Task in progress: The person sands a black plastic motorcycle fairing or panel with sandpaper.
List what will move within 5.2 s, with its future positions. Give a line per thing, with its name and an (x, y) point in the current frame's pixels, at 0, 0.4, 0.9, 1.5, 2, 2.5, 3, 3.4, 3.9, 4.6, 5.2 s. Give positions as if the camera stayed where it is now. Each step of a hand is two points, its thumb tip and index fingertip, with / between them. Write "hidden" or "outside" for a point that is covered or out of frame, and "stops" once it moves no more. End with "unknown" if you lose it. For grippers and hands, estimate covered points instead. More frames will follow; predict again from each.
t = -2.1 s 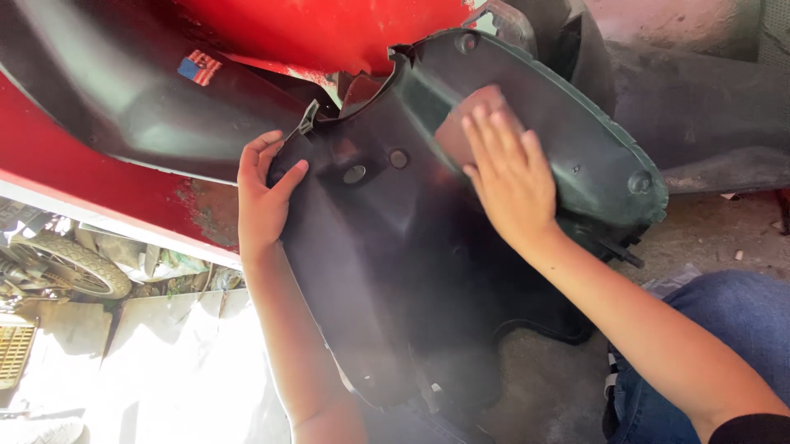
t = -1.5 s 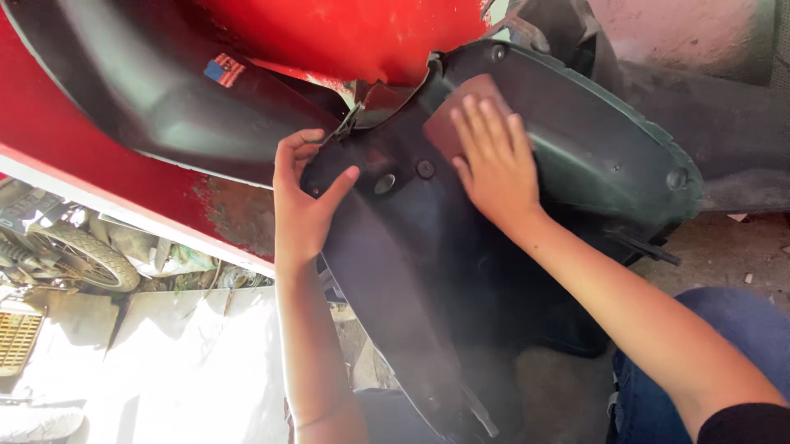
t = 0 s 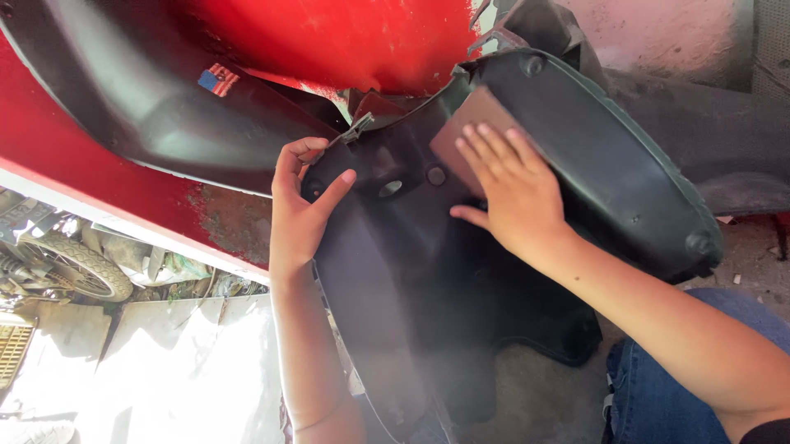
reddish-brown sandpaper sheet: (479, 139) (498, 118) (504, 134) (515, 146) (502, 128) (537, 142) (513, 137) (584, 182) (574, 169) (504, 195) (385, 280)
black plastic motorcycle leg-shield panel: (476, 244) (477, 244) (460, 242) (458, 239) (461, 238) (464, 238) (455, 238) (457, 239) (458, 236) (459, 232) (467, 233)
left hand: (352, 177)/(326, 144) (353, 176)/(327, 145) (333, 171)/(310, 144) (328, 169)/(306, 144) (316, 172)/(301, 144) (315, 176)/(298, 143) (309, 179)/(294, 146) (310, 179)/(296, 152) (309, 177)/(294, 149) stops
right hand: (454, 215)/(466, 135) (463, 183)/(475, 114) (471, 205)/(483, 139) (503, 195)/(502, 126) (472, 159)/(483, 106) (511, 177)/(507, 121) (486, 168)/(483, 115) (570, 219)/(572, 167) (543, 202)/(540, 152) (492, 219)/(488, 179) (407, 305)/(397, 251)

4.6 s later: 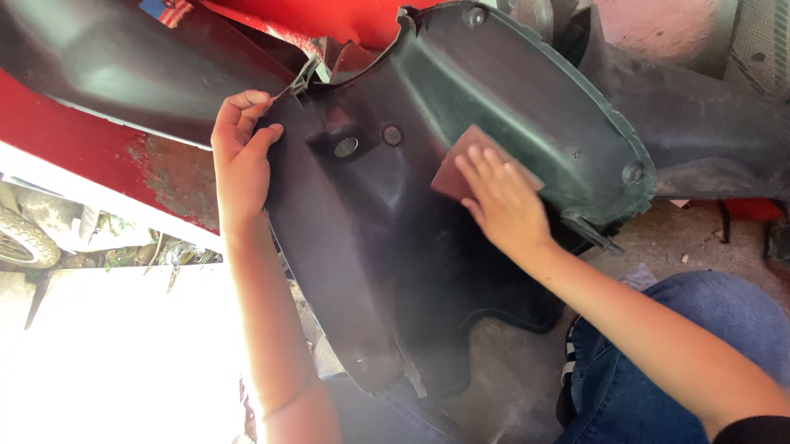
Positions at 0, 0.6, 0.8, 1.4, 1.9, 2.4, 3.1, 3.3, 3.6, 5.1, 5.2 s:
reddish-brown sandpaper sheet: (483, 173) (357, 252) (397, 221) (308, 243) (287, 254) (283, 247) (262, 174) (275, 226) (319, 322) (349, 127) (345, 89)
black plastic motorcycle leg-shield panel: (436, 207) (442, 209) (440, 209) (435, 209) (415, 212) (409, 212) (410, 211) (406, 212) (409, 216) stops
left hand: (276, 133)/(266, 101) (269, 134)/(260, 100) (265, 134)/(255, 101) (257, 126)/(247, 96) (175, 115)/(241, 86) (169, 111)/(241, 84) (166, 113)/(242, 89) (164, 115)/(240, 91) (211, 113)/(248, 96) (210, 109)/(255, 97) (212, 111)/(256, 98)
right hand: (467, 197)/(468, 155) (380, 279)/(371, 222) (387, 254)/(390, 207) (334, 276)/(290, 251) (316, 283)/(271, 266) (311, 280)/(266, 258) (279, 205)/(244, 169) (289, 254)/(252, 220) (339, 351)/(311, 346) (385, 95)/(368, 72) (373, 88)/(362, 63)

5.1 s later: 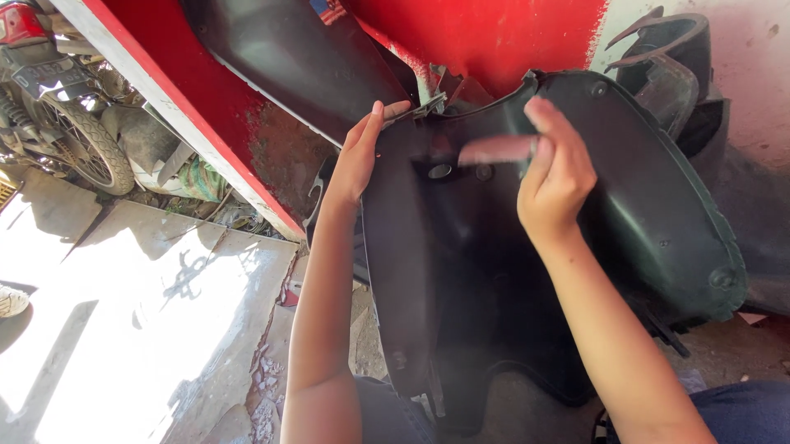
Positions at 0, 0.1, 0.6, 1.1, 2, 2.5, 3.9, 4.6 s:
reddish-brown sandpaper sheet: (496, 150) (502, 118) (449, 146) (443, 156) (452, 147) (455, 154) (478, 136) (516, 131)
black plastic motorcycle leg-shield panel: (515, 244) (514, 245) (511, 236) (512, 234) (517, 227) (519, 232) (522, 240) (524, 241)
right hand: (544, 133)/(532, 109) (530, 124)/(525, 101) (440, 158)/(450, 134) (429, 166)/(441, 132) (436, 168)/(459, 128) (447, 180)/(452, 138) (465, 162)/(471, 124) (474, 180)/(488, 126)

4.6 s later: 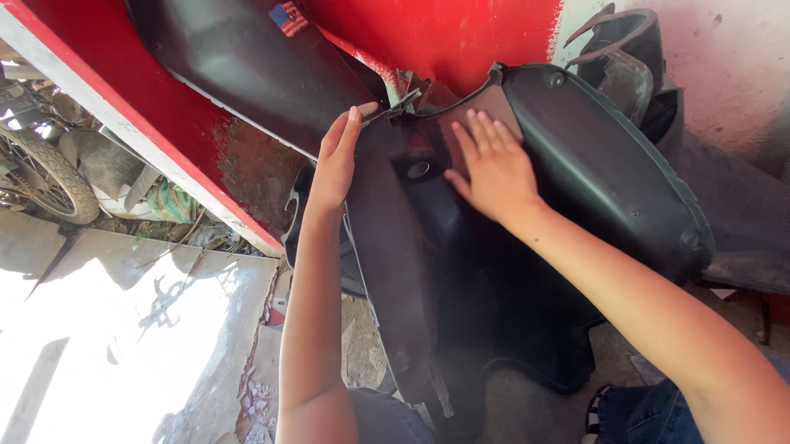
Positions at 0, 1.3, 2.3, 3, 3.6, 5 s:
reddish-brown sandpaper sheet: (479, 128) (474, 144) (484, 160) (454, 226) (492, 200) (480, 205)
right hand: (444, 177)/(453, 126) (446, 195)/(448, 139) (460, 209)/(463, 155) (448, 265)/(434, 213) (471, 237)/(472, 193) (477, 235)/(508, 184)

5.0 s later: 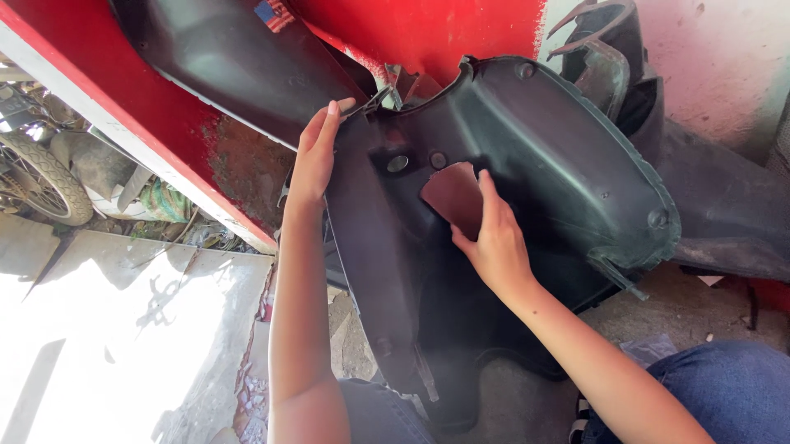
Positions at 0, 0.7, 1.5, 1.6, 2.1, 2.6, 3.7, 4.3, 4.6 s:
reddish-brown sandpaper sheet: (454, 199) (455, 183) (431, 163) (426, 140) (423, 129) (434, 146) (439, 140) (453, 120) (467, 100)
left hand: (331, 106)/(352, 101) (331, 107)/(352, 103) (337, 110)/(353, 101) (337, 108)/(351, 99) (334, 109)/(348, 100) (338, 113)/(346, 104) (334, 116)/(328, 110) (348, 123)/(333, 115) (351, 129)/(331, 119)
right hand: (453, 229)/(480, 177) (465, 175)/(474, 168) (422, 180)/(428, 177) (418, 159)/(425, 161) (416, 146)/(426, 152) (432, 173)/(444, 174) (454, 162)/(452, 148) (464, 136)/(471, 132) (478, 139)/(484, 133)

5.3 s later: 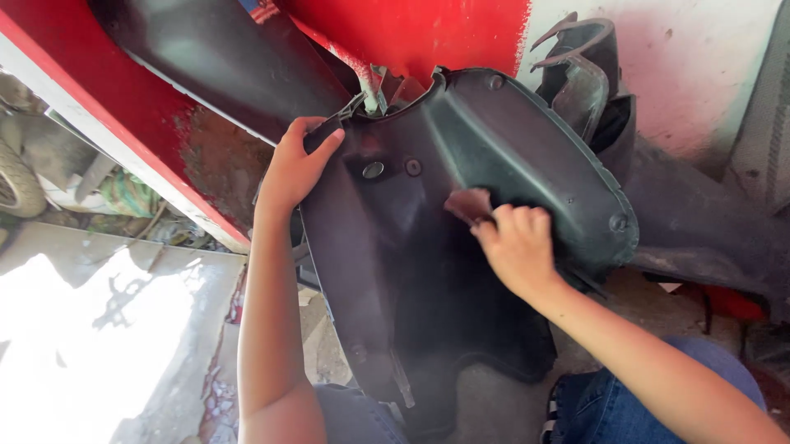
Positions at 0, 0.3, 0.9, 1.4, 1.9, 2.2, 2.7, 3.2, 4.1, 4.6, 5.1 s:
reddish-brown sandpaper sheet: (469, 207) (451, 223) (428, 236) (401, 235) (398, 229) (394, 212) (381, 236) (380, 289) (409, 276) (392, 309) (393, 296)
left hand: (338, 134)/(323, 121) (349, 133)/(335, 117) (352, 141)/(336, 127) (350, 138)/(336, 125) (347, 138)/(335, 126) (352, 139)/(340, 126) (352, 143)/(341, 129) (342, 134)/(334, 128) (338, 133)/(330, 124) stops
right hand: (480, 230)/(488, 224) (458, 250)/(468, 244) (432, 260)/(436, 262) (406, 267)/(410, 264) (406, 264)/(403, 247) (423, 242)/(413, 225) (393, 277)/(393, 226) (396, 342)/(385, 278) (402, 315)/(404, 271) (404, 366)/(401, 303) (392, 335)/(393, 295)

